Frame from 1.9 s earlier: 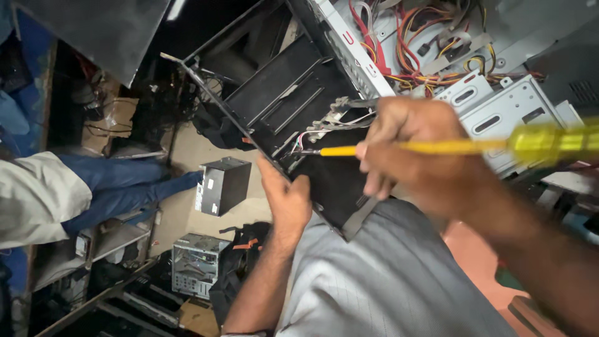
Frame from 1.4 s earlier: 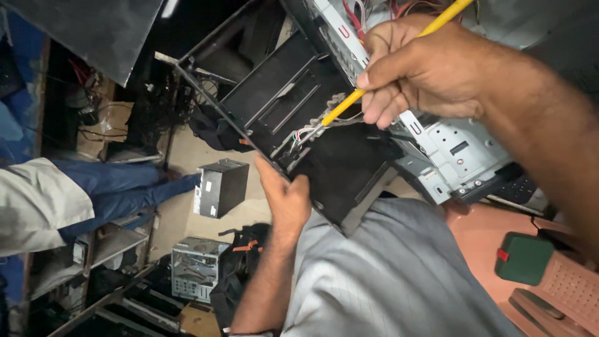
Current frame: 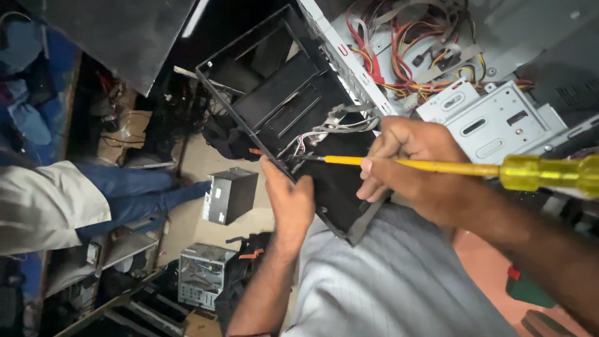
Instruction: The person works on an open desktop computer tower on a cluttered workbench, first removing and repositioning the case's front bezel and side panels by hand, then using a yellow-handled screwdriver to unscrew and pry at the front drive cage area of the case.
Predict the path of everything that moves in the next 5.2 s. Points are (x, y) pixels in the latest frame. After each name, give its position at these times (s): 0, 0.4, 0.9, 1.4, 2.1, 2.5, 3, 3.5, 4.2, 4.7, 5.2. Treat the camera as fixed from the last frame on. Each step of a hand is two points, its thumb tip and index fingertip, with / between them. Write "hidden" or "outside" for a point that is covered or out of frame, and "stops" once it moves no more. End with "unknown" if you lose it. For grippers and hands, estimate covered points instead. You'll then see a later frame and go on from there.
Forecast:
yellow-handled screwdriver: (449, 168) (446, 231) (436, 238) (434, 233) (412, 255) (411, 253) (426, 259) (436, 230) (411, 257) (399, 265) (396, 271)
right hand: (375, 162)/(386, 167) (381, 212)/(387, 211) (368, 216)/(378, 212) (364, 211)/(374, 210) (365, 225)/(371, 227) (368, 230)/(369, 226) (374, 229)/(383, 231) (366, 207)/(375, 210) (361, 225)/(364, 227) (358, 231)/(361, 232) (358, 242)/(362, 242)

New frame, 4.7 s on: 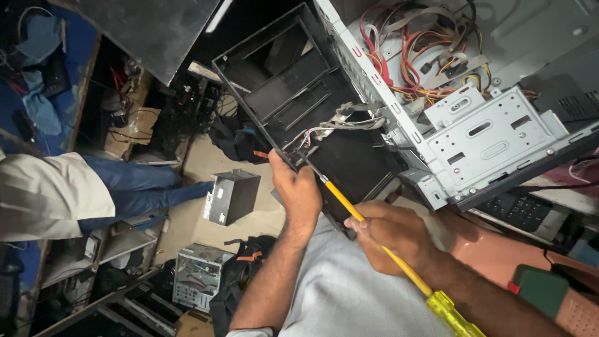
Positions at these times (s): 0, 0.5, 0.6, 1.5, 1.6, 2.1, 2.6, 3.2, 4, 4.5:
yellow-handled screwdriver: (398, 261) (395, 266) (392, 267) (423, 242) (422, 241) (433, 209) (434, 161) (428, 238) (397, 231) (391, 222)
left hand: (303, 168)/(294, 145) (303, 169)/(296, 147) (305, 169)/(297, 146) (308, 169)/(291, 137) (307, 169)/(292, 137) (307, 171)/(290, 139) (306, 170)/(289, 139) (305, 171)/(293, 138) (306, 171)/(293, 127) (308, 166)/(298, 125)
right hand: (360, 227)/(362, 227) (359, 236)/(363, 236) (356, 237)/(368, 240) (369, 211)/(375, 211) (369, 210)/(372, 212) (365, 193)/(375, 196) (363, 165)/(375, 170) (371, 209)/(374, 213) (355, 208)/(357, 207) (351, 197)/(355, 198)

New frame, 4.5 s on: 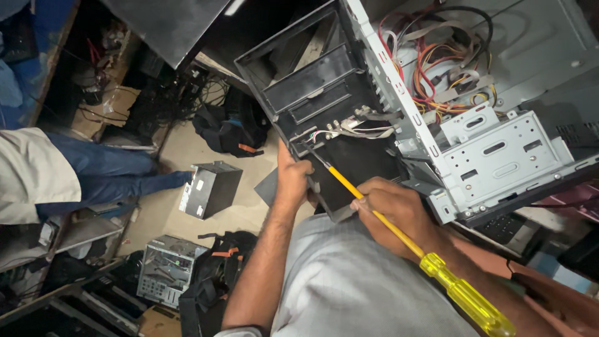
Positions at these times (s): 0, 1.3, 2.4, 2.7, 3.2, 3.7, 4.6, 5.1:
yellow-handled screwdriver: (398, 233) (399, 241) (390, 248) (405, 249) (389, 241) (382, 225) (233, 166) (236, 154)
left hand: (309, 168)/(301, 124) (305, 161)/(301, 129) (308, 152)/(304, 132) (308, 157)/(306, 134) (309, 154)/(306, 133) (310, 153)/(305, 130) (318, 141)/(302, 120) (320, 140)/(307, 124)
right hand: (358, 205)/(362, 206) (358, 205)/(358, 208) (353, 215)/(359, 217) (363, 215)/(373, 220) (352, 208)/(363, 212) (343, 204)/(356, 203) (251, 168)/(246, 157) (221, 182)/(240, 164)

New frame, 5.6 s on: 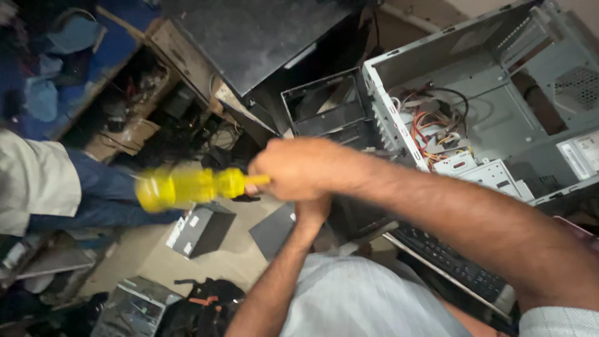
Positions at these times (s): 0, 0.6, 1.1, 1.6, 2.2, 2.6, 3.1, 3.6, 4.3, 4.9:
yellow-handled screwdriver: (257, 180) (485, 207) (401, 211) (411, 225) (424, 234) (426, 232) (415, 267) (425, 268) (417, 263) (420, 267)
black plastic front bezel of the computer case: (339, 154) (345, 160) (346, 155) (345, 159) (349, 155) (345, 158) (342, 156) (352, 157) (346, 157) (345, 155)
left hand: (330, 178)/(319, 163) (326, 177)/(317, 163) (324, 160)/(312, 152) (326, 168)/(324, 162) (321, 168)/(325, 159) (319, 174)/(323, 162) (320, 172)/(324, 165) (325, 171)/(310, 148) (327, 170)/(330, 155) (329, 175)/(336, 167)
right hand: (251, 189)/(262, 185) (436, 183)/(432, 208) (397, 197)/(401, 214) (383, 208)/(393, 223) (386, 217)/(392, 230) (387, 208)/(393, 225) (381, 234)/(371, 244) (394, 248)/(384, 242) (383, 236)/(382, 235) (387, 240)/(384, 240)

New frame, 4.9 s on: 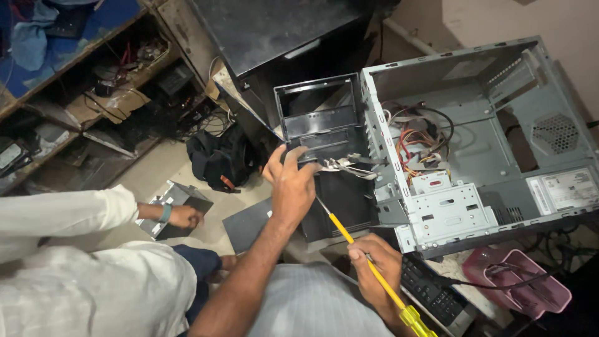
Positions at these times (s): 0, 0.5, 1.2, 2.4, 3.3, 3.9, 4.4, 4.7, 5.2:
yellow-handled screwdriver: (381, 279) (382, 281) (387, 281) (387, 220) (418, 208) (421, 202) (430, 202) (427, 194) (409, 211)
left hand: (310, 176)/(318, 169) (303, 196)/(316, 174) (310, 198)/(317, 174) (306, 193)/(302, 177) (306, 182)/(292, 146) (305, 183)/(294, 148) (306, 186)/(294, 152) (305, 184)/(293, 151) (313, 185)/(298, 156)
right hand: (354, 247)/(352, 247) (356, 252)/(355, 249) (364, 250)/(362, 250) (347, 194)/(350, 202) (371, 185)/(373, 190) (393, 169)/(377, 187) (396, 168)/(384, 187) (386, 161)/(376, 181) (372, 176)/(361, 195)

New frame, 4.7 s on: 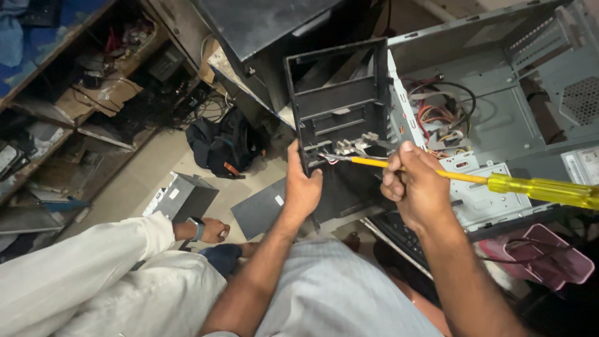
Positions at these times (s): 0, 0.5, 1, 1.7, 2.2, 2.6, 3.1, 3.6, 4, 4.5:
yellow-handled screwdriver: (456, 176) (434, 194) (413, 196) (401, 189) (405, 229) (415, 252) (415, 258) (408, 248) (408, 246) (407, 251)
left hand: (319, 170)/(304, 136) (326, 170)/(309, 140) (326, 162)/(308, 136) (324, 149)/(296, 121) (320, 156)/(290, 121) (317, 164)/(315, 149) (322, 159)/(321, 152) (320, 155)/(320, 147) (320, 156)/(319, 147) (325, 155)/(321, 147)
right hand: (409, 143)/(398, 164) (393, 159)/(381, 179) (380, 159)/(368, 178) (379, 162)/(368, 176) (375, 194)/(368, 209) (389, 210)/(377, 222) (387, 219)/(375, 231) (382, 221)/(374, 231) (384, 218)/(372, 226) (386, 216)/(376, 226)

